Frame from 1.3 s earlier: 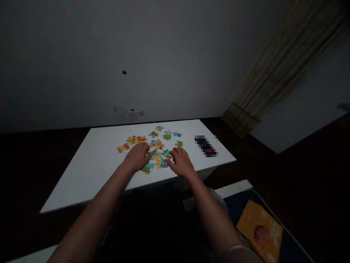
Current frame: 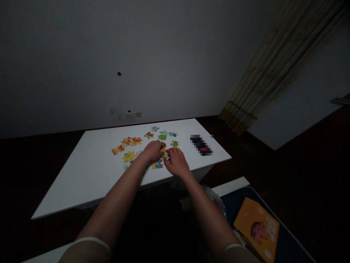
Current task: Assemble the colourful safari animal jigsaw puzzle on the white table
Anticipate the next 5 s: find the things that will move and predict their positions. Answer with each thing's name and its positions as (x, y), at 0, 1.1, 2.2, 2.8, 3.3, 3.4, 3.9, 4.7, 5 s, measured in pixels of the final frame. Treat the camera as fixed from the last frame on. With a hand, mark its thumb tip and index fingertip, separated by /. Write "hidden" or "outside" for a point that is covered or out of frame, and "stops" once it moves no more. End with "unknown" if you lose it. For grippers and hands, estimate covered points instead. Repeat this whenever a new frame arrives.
orange puzzle piece: (163, 149) (116, 162) (108, 171) stops
yellow puzzle piece with brown stripe: hidden hidden (146, 149) (95, 167) (94, 167) (94, 166) (93, 166) (96, 167) (97, 165)
yellow patterned puzzle piece: hidden hidden hidden (118, 159) (118, 158) (118, 158) (116, 163) (108, 160) (108, 158)
left hand: (163, 152)/(165, 147) (117, 158)/(119, 152) (103, 163)/(107, 158) (106, 167)/(105, 161) (105, 167)/(106, 160) (105, 166)/(105, 159) (104, 165)/(102, 159) (107, 169)/(106, 158) (107, 168)/(104, 155)
right hand: (167, 158)/(167, 153) (168, 160)/(166, 155) (151, 151)/(147, 144) (120, 159)/(122, 156) (120, 160)/(121, 153) (119, 160)/(121, 154) (118, 167)/(118, 159) (108, 162)/(108, 163) (109, 160)/(110, 160)

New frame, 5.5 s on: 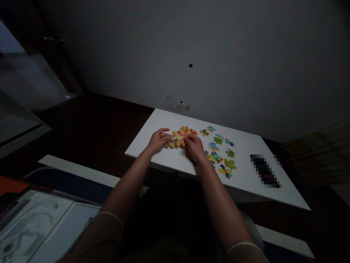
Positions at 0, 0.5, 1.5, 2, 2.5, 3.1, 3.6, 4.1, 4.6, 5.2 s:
yellow puzzle piece with brown stripe: (167, 137) (168, 136) (166, 137) (165, 139) (168, 140) (166, 145) (166, 145) (166, 145) (166, 145) (165, 148)
yellow patterned puzzle piece: (182, 137) (180, 138) (204, 140) (228, 158) (234, 161) hidden hidden hidden hidden hidden
teal and orange puzzle piece: hidden hidden hidden (206, 161) (206, 161) (206, 161) (206, 161) (206, 161) (206, 162) (171, 156)
left hand: (172, 139)/(170, 131) (172, 138)/(169, 131) (170, 139)/(170, 133) (169, 141)/(171, 135) (170, 143)/(170, 138) (173, 158)/(172, 147) (172, 159)/(172, 149) (171, 159)/(173, 149) (171, 160)/(174, 150) (161, 159)/(163, 141)
right hand: (185, 137)/(184, 140) (182, 140)/(181, 142) (206, 141)/(203, 138) (233, 158)/(228, 155) (239, 161)/(235, 159) (213, 168)/(215, 162) (210, 171)/(212, 166) (210, 172)/(212, 166) (214, 168)/(213, 158) (178, 158)/(179, 154)

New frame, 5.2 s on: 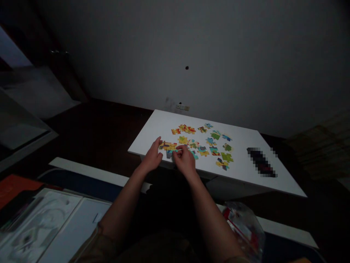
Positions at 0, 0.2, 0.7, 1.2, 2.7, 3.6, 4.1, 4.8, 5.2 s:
orange puzzle piece: (172, 146) (172, 146) (172, 146) (172, 146) (172, 146) (172, 146) (172, 146) (172, 146) (160, 145)
yellow puzzle piece with brown stripe: (165, 145) (163, 144) (163, 144) (163, 144) (163, 144) (163, 144) (163, 144) (163, 144) (153, 144)
teal and orange puzzle piece: (171, 153) (166, 153) (166, 155) (161, 153) (161, 153) (161, 153) (161, 153) (161, 153) (154, 153)
yellow and orange animal puzzle piece: hidden hidden hidden (194, 142) (194, 142) (193, 144) (190, 142) (171, 145) (167, 146)
left hand: (161, 154)/(162, 137) (162, 157)/(166, 147) (163, 160)/(166, 152) (166, 158)/(166, 152) (165, 159)/(166, 152) (161, 158)/(163, 152) (161, 159)/(162, 152) (154, 158)/(155, 152) (154, 158)/(155, 152)
right hand: (176, 152)/(177, 149) (170, 152)/(171, 151) (173, 154)/(170, 150) (173, 154)/(171, 150) (195, 144)/(194, 141) (193, 146)/(195, 142) (191, 144)/(189, 140) (172, 144)/(172, 140) (171, 144)/(171, 143)

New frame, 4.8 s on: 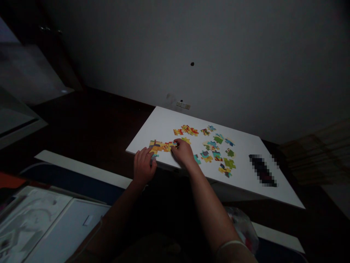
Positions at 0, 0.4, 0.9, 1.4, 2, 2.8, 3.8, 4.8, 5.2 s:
red and orange puzzle piece: (178, 131) (178, 131) (178, 131) (178, 131) (179, 132) (185, 133) (187, 133) hidden hidden
green and teal puzzle piece: (197, 159) (197, 159) (197, 159) (197, 159) hidden hidden hidden (217, 166) (219, 168)
left hand: (155, 161)/(155, 154) (154, 161)/(155, 154) (155, 160)/(156, 153) (156, 159)/(157, 152) (178, 135)/(175, 131) (190, 135)/(187, 131) (209, 147)/(202, 136) (212, 141)/(207, 132) (212, 143)/(208, 133)
right hand: (174, 146)/(174, 141) (173, 147)/(174, 144) (165, 156)/(167, 148) (168, 157)/(171, 147) (183, 154)/(183, 150) (188, 162)/(184, 157) (209, 169)/(206, 162) (226, 164)/(229, 154) (227, 164)/(229, 155)

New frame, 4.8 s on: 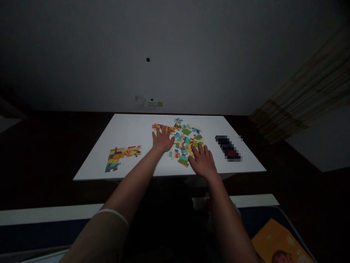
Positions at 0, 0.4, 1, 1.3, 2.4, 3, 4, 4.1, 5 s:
left hand: (175, 137)/(170, 128) (174, 139)/(170, 129) (175, 143)/(171, 134) (175, 144)/(171, 135) (173, 143)/(169, 139) (170, 141)/(173, 139) (179, 158)/(178, 148) (179, 159)/(179, 149) (122, 160)/(120, 149)
right hand: (191, 156)/(193, 145) (192, 156)/(193, 146) (192, 156)/(193, 146) (192, 156)/(194, 147) (192, 156)/(193, 147) (192, 156)/(192, 148) (192, 159)/(189, 152) (192, 159)/(189, 152) unknown

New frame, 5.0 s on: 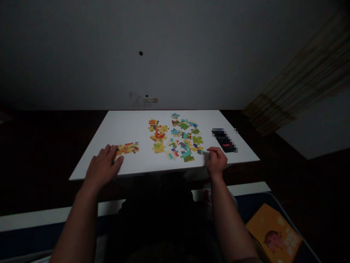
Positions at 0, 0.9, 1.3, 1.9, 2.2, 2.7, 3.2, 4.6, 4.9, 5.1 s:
yellow and blue puzzle piece: (197, 148) (186, 144) (160, 144) (122, 155) (120, 156) (120, 156) (119, 156) hidden hidden hidden
left hand: (120, 157)/(117, 146) (110, 156)/(113, 149) (110, 157)/(112, 150) (109, 158)/(111, 150) (109, 158)/(112, 150) (109, 159)/(112, 150) (110, 159)/(115, 150) (126, 147)/(125, 140) (133, 150)/(131, 140) (132, 150)/(130, 140)

